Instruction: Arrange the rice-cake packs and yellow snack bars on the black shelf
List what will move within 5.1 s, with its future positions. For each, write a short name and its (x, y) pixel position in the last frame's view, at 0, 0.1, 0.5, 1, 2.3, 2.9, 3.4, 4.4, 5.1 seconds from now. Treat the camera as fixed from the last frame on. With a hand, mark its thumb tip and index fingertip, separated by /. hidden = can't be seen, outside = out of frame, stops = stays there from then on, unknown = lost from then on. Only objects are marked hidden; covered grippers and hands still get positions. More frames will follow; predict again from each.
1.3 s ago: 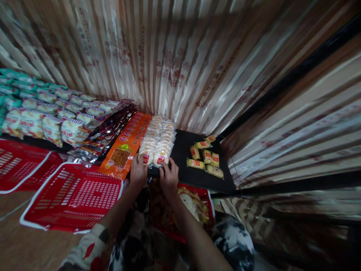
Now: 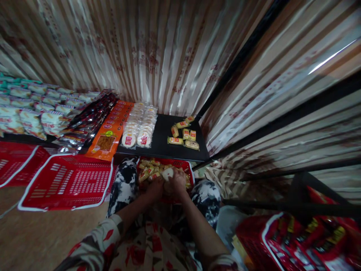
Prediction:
white rice-cake pack with red label: (168, 174) (168, 175) (164, 173) (153, 173) (149, 159) (145, 144) (145, 143) (145, 140) (145, 140)
right hand: (172, 177)/(172, 170) (172, 177)/(172, 168) (166, 177)/(165, 167) (157, 171)/(155, 166) (153, 160)/(153, 158) (148, 146)/(149, 145) (148, 148)/(154, 138) (146, 144)/(153, 136) (151, 150)/(156, 143)

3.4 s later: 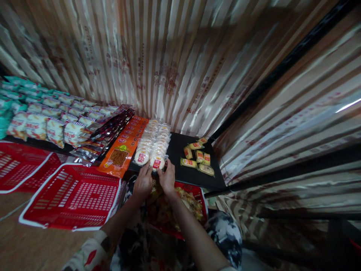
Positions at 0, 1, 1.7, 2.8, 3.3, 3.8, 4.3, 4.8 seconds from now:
white rice-cake pack with red label: hidden hidden hidden (177, 205) (169, 197) (162, 188) (145, 168) (142, 161)
left hand: (150, 175)/(154, 166) (146, 170)/(148, 161) (148, 175)/(151, 167) (174, 218)/(176, 204) (163, 198)/(166, 192) (157, 185)/(158, 180) (145, 178)/(140, 163) (143, 168)/(138, 156)
right hand: (160, 168)/(166, 158) (158, 164)/(166, 156) (164, 172)/(169, 164) (186, 204)/(183, 198) (178, 191)/(172, 196) (166, 193)/(167, 193) (149, 170)/(150, 170) (147, 165)/(145, 163)

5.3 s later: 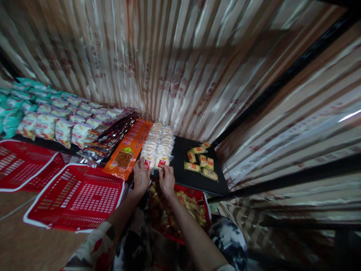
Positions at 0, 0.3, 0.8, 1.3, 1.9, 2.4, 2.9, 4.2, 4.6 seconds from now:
white rice-cake pack with red label: hidden hidden hidden hidden (180, 219) (180, 220) (179, 202) (164, 173) (162, 167)
left hand: (148, 168)/(145, 157) (149, 166)/(146, 155) (149, 167)/(145, 155) (152, 176)/(154, 166) (172, 228)/(177, 225) (170, 225)/(174, 226) unknown
right hand: (162, 171)/(160, 167) (162, 170)/(160, 167) (162, 171)/(160, 166) (177, 193)/(173, 188) (180, 224)/(183, 215) (182, 229)/(177, 219) (182, 204)/(178, 205) (168, 175)/(167, 175) (167, 170)/(166, 169)

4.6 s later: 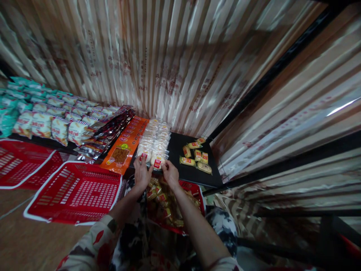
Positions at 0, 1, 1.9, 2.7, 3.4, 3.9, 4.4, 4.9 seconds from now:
white rice-cake pack with red label: hidden hidden hidden (177, 209) (172, 197) (170, 186) (174, 182) (170, 184)
left hand: (151, 166)/(147, 156) (150, 165)/(147, 155) (153, 174)/(157, 167) (165, 210)/(166, 209) (169, 202)/(170, 199) (168, 190)/(166, 188) (169, 190)/(168, 185) (162, 189)/(164, 190)
right hand: (163, 165)/(162, 164) (161, 163)/(166, 158) (183, 190)/(181, 186) (178, 212)/(182, 203) (176, 189)/(176, 191) (175, 187)/(174, 183) (176, 185)/(177, 186) (173, 187)/(179, 178)

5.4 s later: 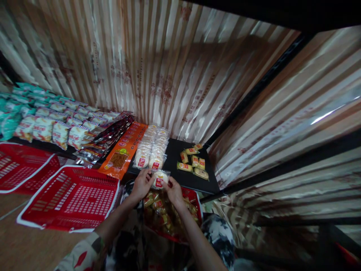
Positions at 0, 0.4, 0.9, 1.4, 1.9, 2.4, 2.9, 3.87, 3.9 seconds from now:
white rice-cake pack with red label: (160, 180) (155, 169) (155, 168) (155, 167) (156, 167) (156, 166) (155, 165) stops
left hand: (153, 177)/(153, 170) (144, 165)/(143, 160) (144, 165)/(143, 161) (142, 167)/(143, 161) (141, 167)/(143, 162) (142, 166)/(141, 162) (149, 165)/(138, 156) (155, 164)/(142, 153) (154, 164)/(142, 154)
right hand: (162, 181)/(162, 182) (157, 170)/(158, 171) (158, 169)/(158, 171) (158, 167)/(159, 170) (159, 167)/(160, 168) (157, 168)/(164, 162) (156, 168)/(164, 161) (161, 160)/(165, 157) (160, 160)/(165, 157)

